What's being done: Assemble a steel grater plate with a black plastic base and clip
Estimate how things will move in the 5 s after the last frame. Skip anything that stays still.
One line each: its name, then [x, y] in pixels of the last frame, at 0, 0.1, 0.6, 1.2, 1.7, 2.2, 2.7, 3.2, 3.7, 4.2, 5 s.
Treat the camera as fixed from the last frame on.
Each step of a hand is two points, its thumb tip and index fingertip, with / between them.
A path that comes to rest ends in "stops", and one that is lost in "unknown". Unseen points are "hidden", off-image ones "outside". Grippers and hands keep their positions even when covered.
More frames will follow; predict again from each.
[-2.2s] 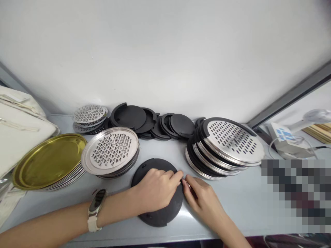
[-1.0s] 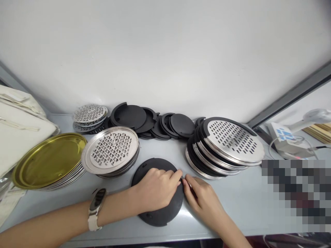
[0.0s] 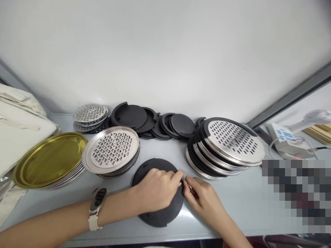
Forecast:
left hand: [178, 184]/[182, 176] [178, 184]/[182, 176] [177, 184]/[182, 177] [177, 184]/[182, 175] [176, 184]/[181, 177] [175, 184]/[183, 175] [178, 181]/[181, 174] [177, 182]/[182, 174] [178, 183]/[180, 179] [179, 184]/[178, 181] [179, 183]/[176, 182]
right hand: [185, 183]/[189, 193] [185, 184]/[189, 194] [185, 184]/[186, 192] [185, 183]/[184, 190] [185, 184]/[186, 192] [185, 184]/[186, 192] [186, 181]/[184, 186] [185, 183]/[186, 189] [186, 184]/[186, 191] [186, 185]/[187, 192] [185, 183]/[185, 190]

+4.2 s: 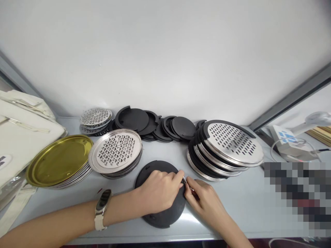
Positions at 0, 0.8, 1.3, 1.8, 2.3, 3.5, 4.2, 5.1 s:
left hand: [180, 184]/[179, 182] [180, 183]/[177, 182] [179, 184]/[187, 174] [177, 185]/[186, 176] [175, 185]/[186, 179] [181, 186]/[182, 179] [178, 183]/[185, 171] [177, 184]/[184, 172]
right hand: [187, 186]/[188, 193] [187, 183]/[186, 191] [187, 183]/[182, 183] [186, 184]/[184, 188] [186, 186]/[183, 187] [188, 188]/[196, 200] [187, 184]/[189, 194] [186, 185]/[187, 193]

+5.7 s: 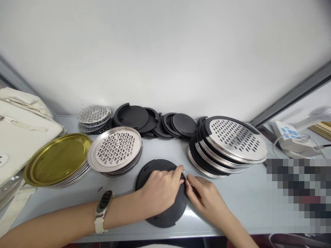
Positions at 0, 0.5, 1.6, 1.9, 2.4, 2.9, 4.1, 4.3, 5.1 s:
round black plastic base: [161, 194] [161, 193] [162, 193] [162, 193] [162, 193] [162, 193] [163, 194] [159, 181] [159, 175]
small metal clip with hook: [185, 176] [186, 175] [186, 177] [186, 177] [186, 177] [186, 177] [186, 178] [186, 187] [188, 184]
left hand: [179, 181]/[183, 170] [180, 181]/[185, 171] [180, 181]/[185, 171] [181, 181]/[184, 171] [182, 181]/[184, 172] [182, 181]/[183, 172] [182, 183]/[185, 174] [173, 170]/[178, 167] [169, 162]/[167, 160]
right hand: [187, 183]/[190, 192] [187, 183]/[190, 191] [188, 183]/[189, 191] [188, 184]/[188, 190] [188, 184]/[188, 189] [188, 184]/[188, 190] [189, 184]/[192, 193] [189, 191]/[193, 203] [190, 189]/[199, 202]

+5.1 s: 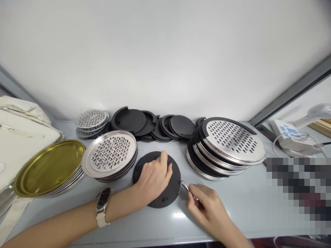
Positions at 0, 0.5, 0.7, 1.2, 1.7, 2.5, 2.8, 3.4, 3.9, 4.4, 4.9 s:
round black plastic base: [157, 179] [159, 185] [171, 215] [165, 195] [164, 195] [164, 196] [163, 195] [164, 200] [164, 201] [164, 204] [164, 204]
small metal clip with hook: [187, 188] [188, 183] [190, 180] [186, 177] [187, 178] [188, 179] [188, 183] [188, 178] stops
left hand: [167, 165]/[165, 164] [172, 174]/[169, 173] [186, 208]/[184, 201] [178, 185]/[175, 184] [181, 185]/[194, 170] [180, 184]/[194, 176] [180, 184]/[192, 182] [188, 176]/[195, 179] [186, 174]/[189, 178] [184, 177]/[190, 181] [185, 176]/[190, 180]
right hand: [189, 193]/[198, 206] [190, 188]/[197, 200] [190, 183]/[193, 194] [189, 182]/[191, 192] [188, 183]/[188, 190] [188, 184]/[187, 189] [186, 185]/[187, 191] [187, 182]/[184, 184] [196, 179]/[192, 186] [191, 183]/[192, 187] [195, 182]/[192, 180]

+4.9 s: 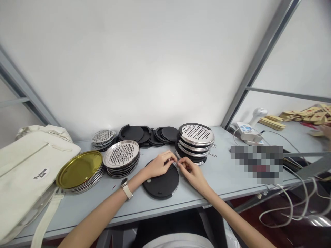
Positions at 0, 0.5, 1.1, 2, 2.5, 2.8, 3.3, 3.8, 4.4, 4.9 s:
round black plastic base: [161, 179] [161, 179] [161, 180] [158, 181] [156, 181] stops
small metal clip with hook: [176, 163] [174, 164] [175, 167] [174, 168] [173, 170] [174, 172] [172, 170] [158, 171] [168, 159] [172, 160]
left hand: [173, 161]/[176, 163] [169, 161]/[172, 163] [170, 162]/[174, 165] [170, 162]/[173, 164] [169, 162]/[173, 166] [170, 164]/[174, 168] [169, 165]/[173, 168] [164, 148]/[167, 153] [168, 153]/[168, 160] [172, 160]/[170, 165]
right hand: [179, 164]/[179, 165] [178, 165]/[178, 169] [177, 166]/[179, 171] [172, 166]/[178, 170] [171, 167]/[175, 174] [171, 169]/[175, 176] [170, 169]/[176, 174] [161, 172]/[161, 172] [169, 158]/[171, 159] [173, 156]/[175, 161]

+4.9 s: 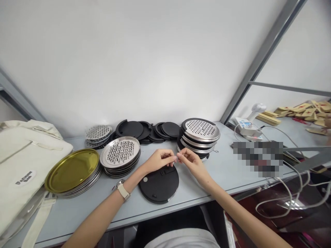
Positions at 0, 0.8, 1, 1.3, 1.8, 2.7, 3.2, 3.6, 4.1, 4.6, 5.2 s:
small metal clip with hook: [177, 158] [175, 167] [175, 167] [174, 167] [174, 167] [175, 167] [175, 166] [176, 166] [176, 166] [175, 165] [176, 169]
left hand: [177, 158]/[174, 163] [175, 157]/[174, 163] [175, 157]/[172, 164] [175, 158]/[171, 164] [174, 156]/[172, 163] [174, 156]/[173, 162] [173, 157]/[173, 162] [174, 163]/[174, 162] [175, 161]/[175, 163] [172, 162]/[173, 163] [173, 164]/[173, 165]
right hand: [178, 154]/[180, 159] [177, 167]/[178, 171] [176, 165]/[177, 169] [175, 165]/[177, 169] [173, 166]/[177, 170] [173, 164]/[178, 170] [175, 164]/[177, 169] [175, 164]/[179, 170] [177, 162]/[179, 169] [176, 168]/[178, 168] [176, 167]/[178, 170]

